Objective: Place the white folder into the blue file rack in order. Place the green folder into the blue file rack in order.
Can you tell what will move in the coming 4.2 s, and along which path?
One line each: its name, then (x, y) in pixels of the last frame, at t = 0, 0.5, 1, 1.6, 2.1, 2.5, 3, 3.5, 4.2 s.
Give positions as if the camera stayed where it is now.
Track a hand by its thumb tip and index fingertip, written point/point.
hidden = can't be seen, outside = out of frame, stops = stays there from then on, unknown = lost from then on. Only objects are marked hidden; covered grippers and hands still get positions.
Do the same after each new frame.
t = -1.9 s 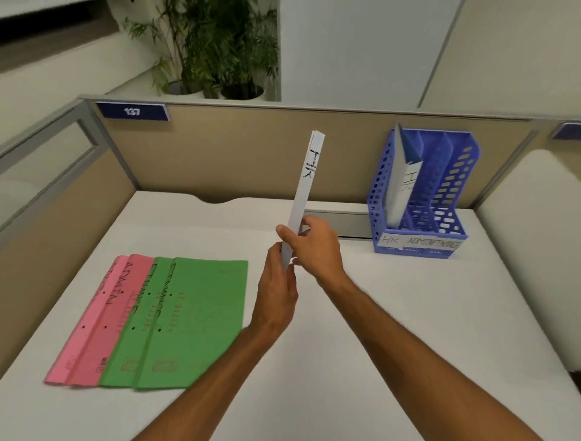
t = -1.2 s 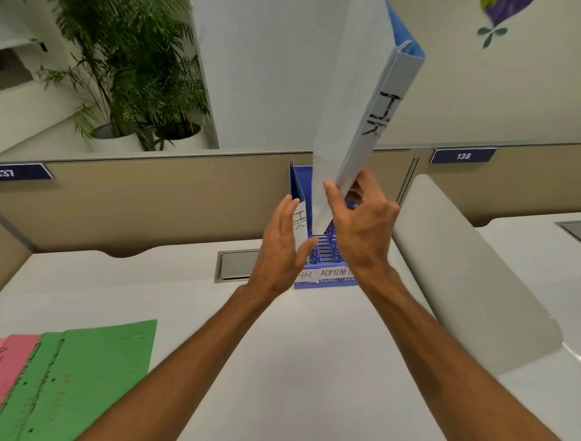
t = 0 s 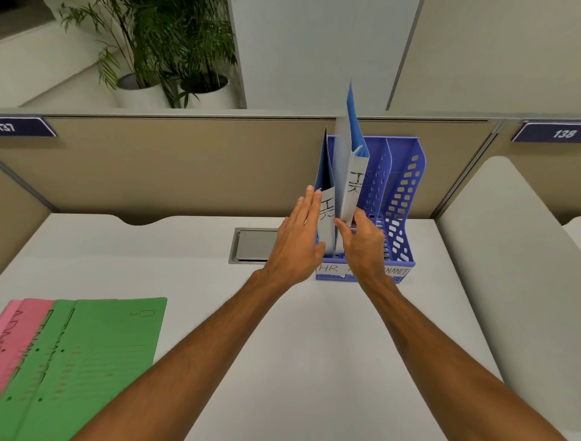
white HR folder: (350, 177) (343, 194) (341, 206) stops
green FINANCE folder: (95, 368) (95, 368) (95, 368) (95, 368) (95, 368) (95, 368) (93, 378) (66, 363) (135, 233)
left hand: (326, 242)/(316, 191) (321, 242)/(317, 192) (316, 245)/(319, 191) (276, 280)/(263, 235) (114, 380)/(97, 345) (31, 432)/(17, 406) (31, 431)/(15, 426) (11, 409)/(1, 390) (128, 343)/(102, 332)
right hand: (335, 224)/(348, 213) (333, 238)/(345, 229) (330, 252)/(342, 240) (317, 269)/(320, 264) (185, 341)/(189, 332) (112, 400)/(122, 383) (100, 423)/(121, 397) (67, 388)/(91, 365) (70, 295)/(103, 287)

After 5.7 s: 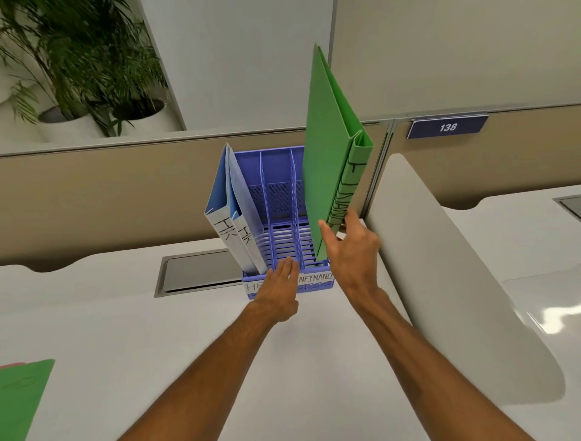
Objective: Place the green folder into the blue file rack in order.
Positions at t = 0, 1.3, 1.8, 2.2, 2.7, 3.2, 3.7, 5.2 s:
green FINANCE folder: (334, 155) (305, 211) stops
green FINANCE folder: (20, 400) (20, 400) (20, 400) (20, 400) (20, 400) (20, 400) (74, 427) (81, 226)
left hand: (296, 301)/(295, 258) (294, 308)/(295, 265) (294, 307)/(295, 264) (276, 311)/(271, 273) outside/(20, 439) outside outside outside
right hand: (322, 223)/(336, 218) (299, 257)/(311, 245) (301, 262)/(317, 249) (305, 278)/(316, 266) (158, 388)/(157, 377) outside outside outside

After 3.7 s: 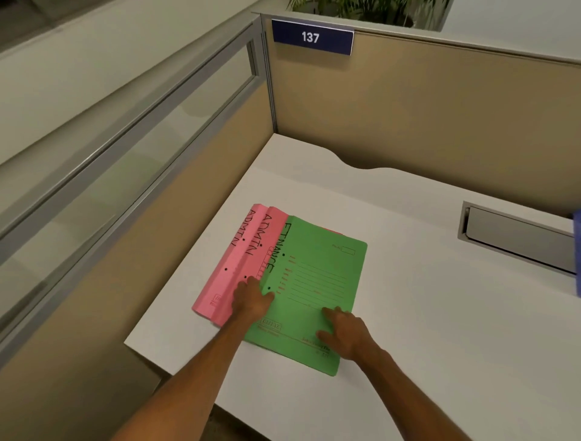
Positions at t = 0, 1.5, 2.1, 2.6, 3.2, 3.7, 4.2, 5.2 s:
green FINANCE folder: (307, 291) (476, 142) outside hidden outside outside outside outside
left hand: (270, 293)/(260, 288) (482, 270)/(480, 227) outside outside outside outside outside outside
right hand: (319, 331)/(323, 315) (498, 197)/(506, 192) outside unknown

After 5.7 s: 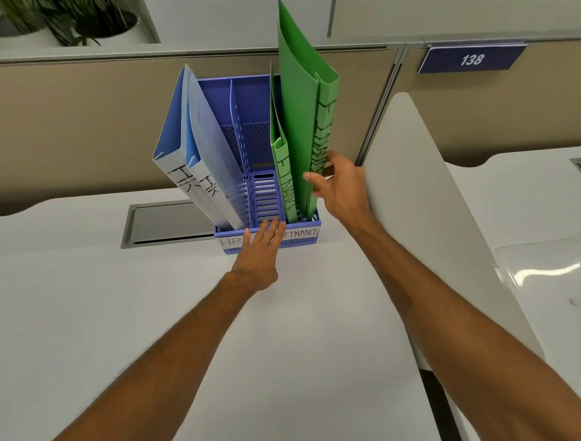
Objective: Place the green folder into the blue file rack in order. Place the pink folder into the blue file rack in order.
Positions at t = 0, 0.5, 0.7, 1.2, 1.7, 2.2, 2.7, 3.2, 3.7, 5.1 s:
green FINANCE folder: (307, 118) (296, 137) (296, 148) (289, 154) (303, 149) stops
left hand: (273, 267)/(281, 220) (272, 268)/(281, 220) (270, 270)/(280, 220) (269, 270)/(280, 221) (261, 267)/(256, 226) (123, 352)/(124, 325) outside outside outside outside
right hand: (307, 170)/(320, 169) (294, 189)/(304, 181) (293, 199)/(305, 193) (286, 210)/(301, 200) (298, 229)/(306, 228) (183, 310)/(190, 303) outside outside outside outside

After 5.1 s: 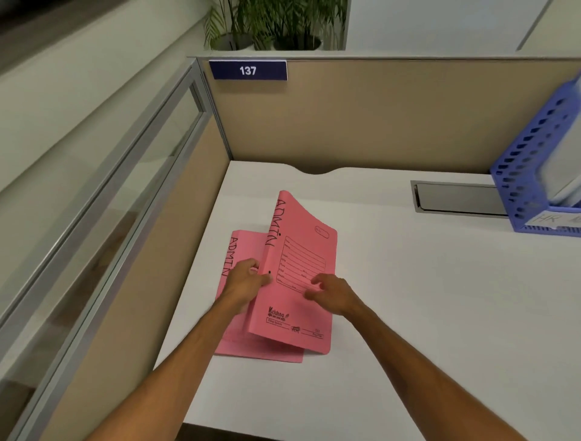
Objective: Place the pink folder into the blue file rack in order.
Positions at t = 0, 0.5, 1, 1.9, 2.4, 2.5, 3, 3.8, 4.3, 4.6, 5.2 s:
pink ADMIN folder: (295, 273) (381, 183) (532, 155) outside outside outside outside outside outside outside outside
left hand: (270, 277)/(267, 273) (402, 249)/(397, 241) outside/(551, 233) outside outside outside outside outside outside outside outside
right hand: (303, 291)/(311, 282) (405, 223)/(394, 229) (580, 219)/(571, 222) outside outside outside outside outside outside outside outside

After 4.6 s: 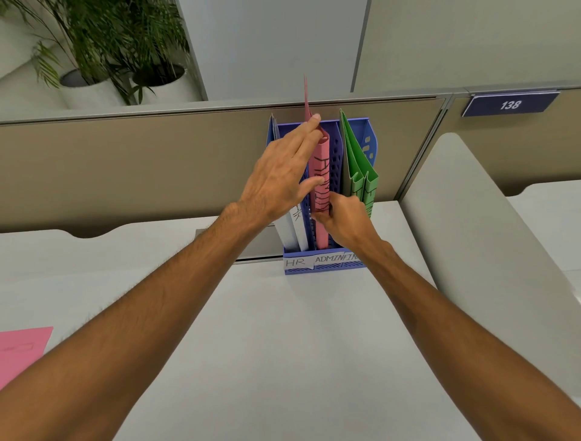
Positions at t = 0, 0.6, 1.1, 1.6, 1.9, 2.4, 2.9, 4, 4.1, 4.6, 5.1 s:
pink ADMIN folder: (320, 173) (310, 185) (312, 196) stops
light pink ADMIN folder: (20, 352) (20, 352) (20, 352) (20, 352) (20, 352) (20, 352) outside outside outside outside (56, 202)
left hand: (322, 184)/(318, 132) (306, 201)/(306, 173) (295, 219)/(291, 176) (181, 312)/(170, 274) (56, 392)/(53, 360) outside outside outside outside outside outside
right hand: (313, 211)/(324, 208) (312, 236)/(318, 228) (324, 237)/(326, 227) (255, 282)/(257, 274) (147, 346)/(152, 329) outside outside outside outside outside outside

